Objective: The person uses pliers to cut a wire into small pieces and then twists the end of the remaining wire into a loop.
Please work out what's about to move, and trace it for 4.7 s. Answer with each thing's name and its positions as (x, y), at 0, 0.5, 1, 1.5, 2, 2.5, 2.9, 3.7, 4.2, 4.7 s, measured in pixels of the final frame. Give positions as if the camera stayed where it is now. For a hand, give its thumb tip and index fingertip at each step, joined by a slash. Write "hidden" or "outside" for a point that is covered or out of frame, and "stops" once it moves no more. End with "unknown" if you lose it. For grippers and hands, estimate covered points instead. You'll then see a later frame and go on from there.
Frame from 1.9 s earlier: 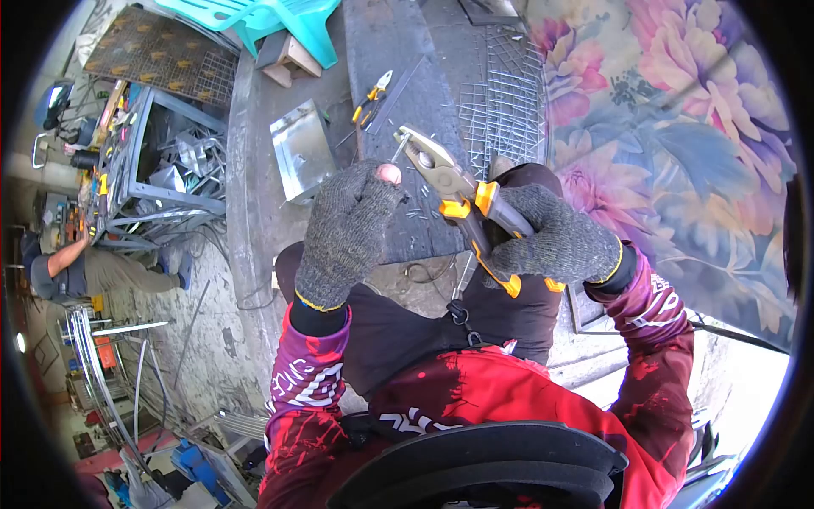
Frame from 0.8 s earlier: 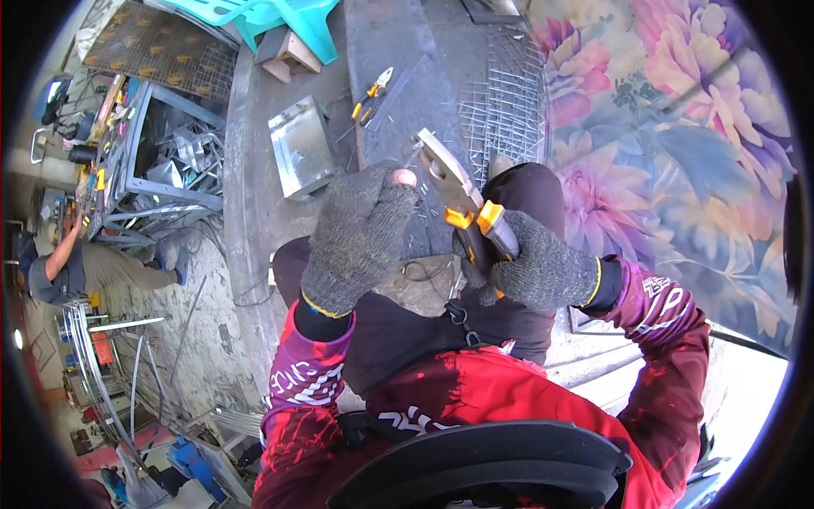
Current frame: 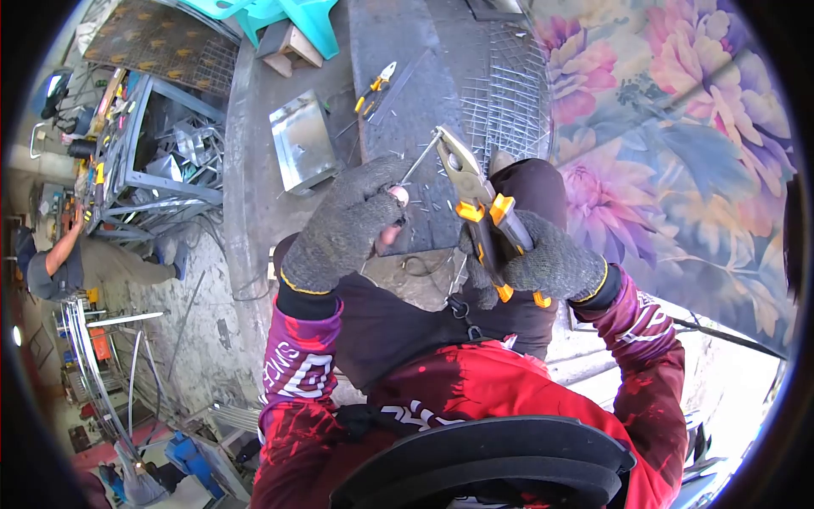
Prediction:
large orange and black pliers: (481, 204) (501, 216) (561, 212) (593, 220) (610, 209) (609, 152) (608, 139) (579, 136) (560, 165) (555, 169)
long metal wire rod: (415, 167) (436, 179) (524, 173) (552, 187) (559, 147) (555, 94) (547, 77) (501, 88) (516, 84) (525, 88)
left hand: (402, 193)/(413, 172) (419, 211)/(408, 188) (512, 219)/(515, 176) (545, 232)/(543, 200) (546, 228)/(554, 185) (548, 134)/(549, 109) (540, 122)/(533, 110) (467, 168)/(457, 120) (463, 180)/(465, 149) (479, 175)/(474, 151)
right hand: (501, 285)/(469, 238) (521, 287)/(475, 244) (573, 283)/(533, 241) (612, 285)/(574, 239) (657, 283)/(589, 237) (628, 223)/(611, 198) (632, 211)/(613, 183) (597, 205)/(578, 179) (588, 230)/(580, 214) (589, 244)/(550, 213)

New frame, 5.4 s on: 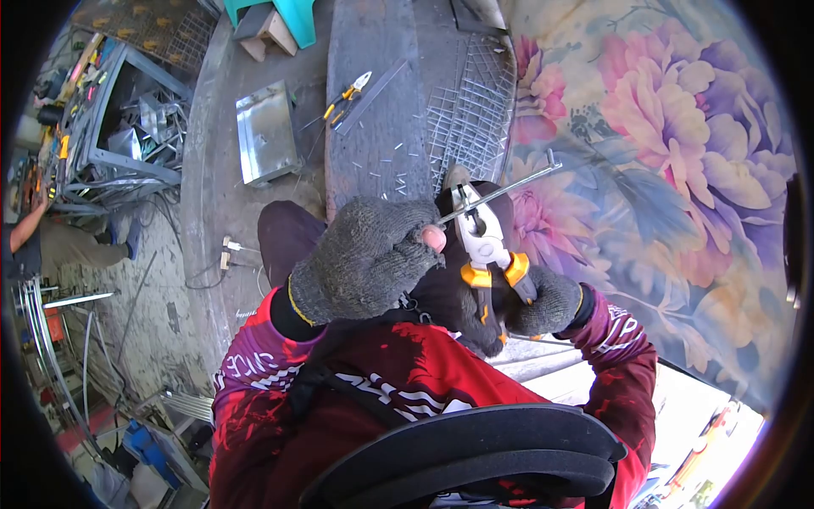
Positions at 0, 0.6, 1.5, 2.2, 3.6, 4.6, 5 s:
large orange and black pliers: (492, 262) (482, 218) (464, 223) (431, 238) stops
long metal wire rod: (493, 195) (480, 159) (467, 147) (455, 149) (441, 141) (438, 130) (435, 132)
left hand: (426, 257)/(430, 242) (421, 213)/(432, 198) (416, 206)/(408, 152) (390, 220)/(348, 207) (381, 209)/(372, 165) (370, 202)/(371, 166) (363, 198)/(370, 156)
right hand: (506, 333)/(472, 291) (481, 265)/(473, 211) (463, 267)/(451, 243) (450, 292)/(418, 237) (439, 297)/(407, 245) (444, 292)/(410, 265) (442, 285)/(411, 258)

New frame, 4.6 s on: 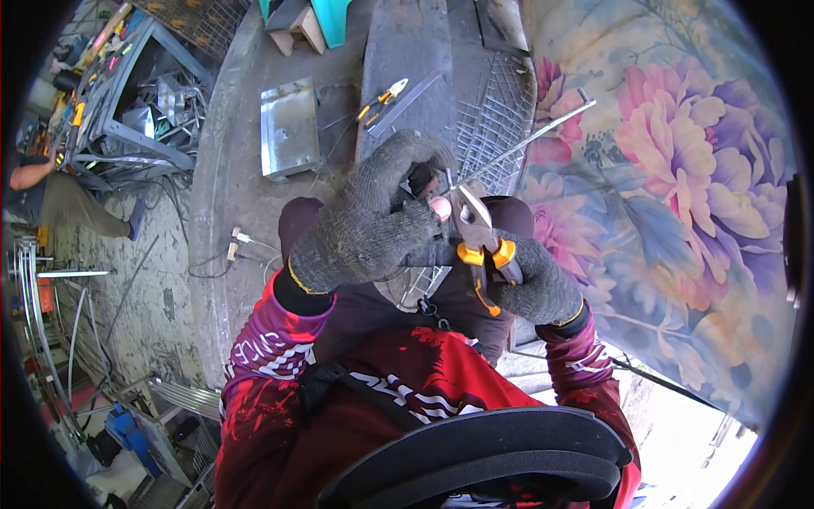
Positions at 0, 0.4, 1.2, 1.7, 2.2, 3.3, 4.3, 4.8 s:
long metal wire rod: (516, 148) (515, 149) (499, 153) (507, 161) (506, 151) (510, 149) (527, 174) (531, 174)
left hand: (449, 204)/(447, 171) (443, 199)/(451, 161) (414, 224)/(415, 186) (426, 225)/(428, 198) (428, 222)/(421, 191) (429, 231)/(429, 205) (431, 238)/(438, 222) (429, 232)/(445, 210)
right hand: (492, 295)/(464, 268) (489, 289)/(463, 261) (479, 289)/(457, 252) (483, 284)/(457, 244) (482, 286)/(453, 244) (481, 314)/(444, 261) (487, 314)/(466, 269) (484, 303)/(470, 253)

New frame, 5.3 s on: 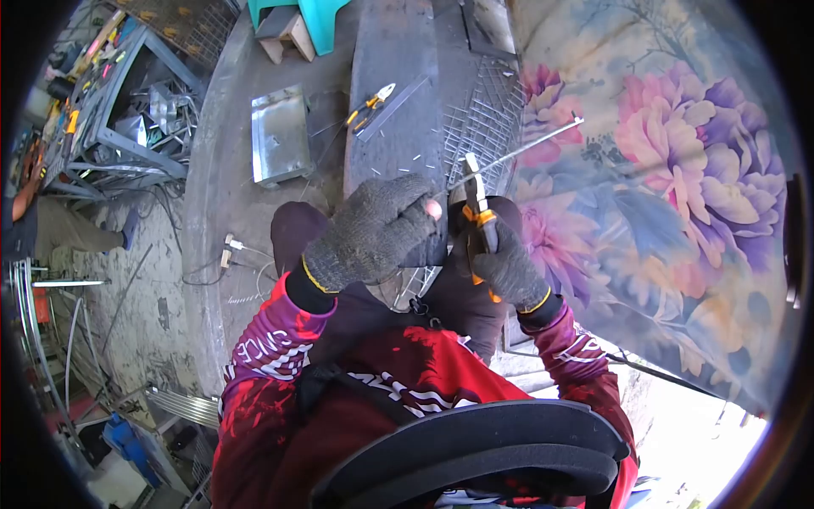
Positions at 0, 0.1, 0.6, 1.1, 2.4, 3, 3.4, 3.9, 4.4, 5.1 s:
large orange and black pliers: (480, 213) (476, 206) (450, 234) (442, 239) (449, 247) (456, 242) (440, 258) (422, 252) (412, 263) (414, 261)
long metal wire rod: (506, 157) (504, 151) (473, 144) (479, 151) (485, 168) (502, 173) (491, 168) (467, 171) (469, 177) (477, 181)
left hand: (431, 221)/(435, 196) (423, 218)/(424, 185) (378, 220)/(370, 199) (378, 227)/(380, 209) (386, 232)/(386, 222) (398, 237)/(401, 224) (400, 234)/(399, 221) (367, 232)/(358, 192) (364, 252)/(358, 237) (363, 258)/(359, 235)
right hand: (468, 258)/(460, 224) (472, 255)/(459, 217) (457, 283)/(439, 234) (455, 291)/(425, 247) (463, 298)/(438, 265) (458, 274)/(442, 239) (463, 325)/(420, 297) (426, 298)/(410, 267) (423, 315)/(400, 279) (421, 299)/(405, 280)

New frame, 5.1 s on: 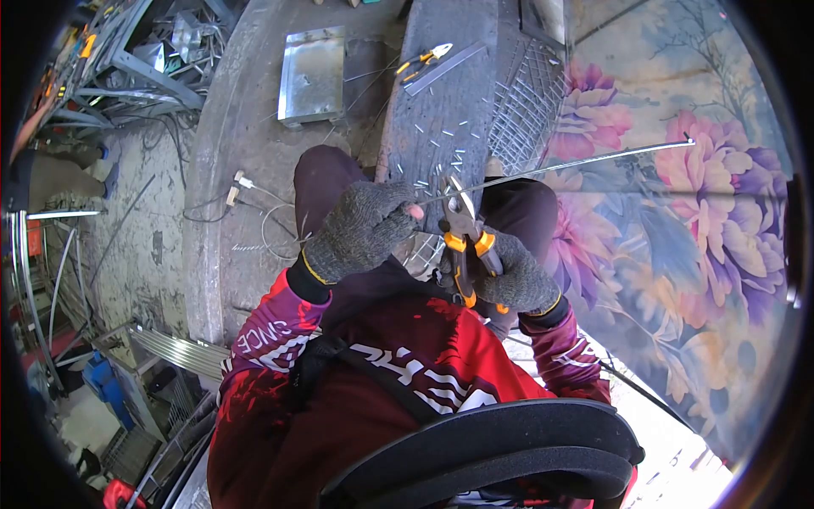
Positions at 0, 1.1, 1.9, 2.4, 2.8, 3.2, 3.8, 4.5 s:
large orange and black pliers: (468, 235) (465, 237) (468, 236) (469, 241) (487, 198) (461, 222) (438, 229) (438, 232)
long metal wire rod: (553, 168) (558, 175) (560, 171) (569, 190) (549, 143) (536, 119) (537, 134) (537, 135)
left hand: (414, 222)/(414, 197) (420, 209)/(419, 199) (427, 209)/(423, 198) (430, 229)/(428, 211) (425, 191)/(425, 183) (405, 190)/(414, 158) (398, 193)/(406, 167) (397, 193)/(383, 171)
right hand: (468, 278)/(455, 254) (454, 273)/(441, 256) (456, 280)/(439, 252) (457, 285)/(453, 248) (483, 244)/(471, 210) (468, 274)/(448, 235) (447, 280)/(426, 245) (445, 278)/(428, 248)

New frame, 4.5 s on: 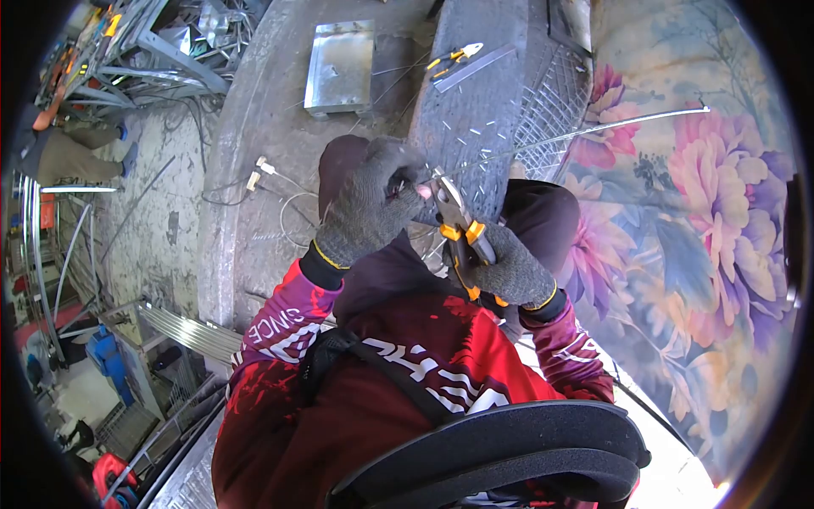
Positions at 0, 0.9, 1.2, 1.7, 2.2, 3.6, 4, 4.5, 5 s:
large orange and black pliers: (460, 227) (459, 231) (459, 235) (462, 241) (465, 240) (466, 239) (463, 240) (465, 237) (465, 248)
long metal wire rod: (563, 136) (567, 142) (570, 144) (572, 153) (573, 157) (574, 159) (574, 161) (578, 166) (563, 170)
left hand: (424, 183)/(412, 161) (407, 195)/(411, 188) (407, 195)/(406, 197) (405, 206)/(410, 197) (408, 201)/(410, 191) (416, 199)/(413, 195) (421, 199)/(420, 192) (427, 197)/(425, 192) (424, 214)/(433, 199)
right hand: (464, 272)/(449, 242) (458, 290)/(441, 249) (461, 283)/(447, 255) (468, 291)/(450, 265) (466, 285)/(445, 261) (469, 287)/(451, 258) (464, 302)/(441, 263) (453, 277)/(452, 249) (483, 320)/(448, 291)

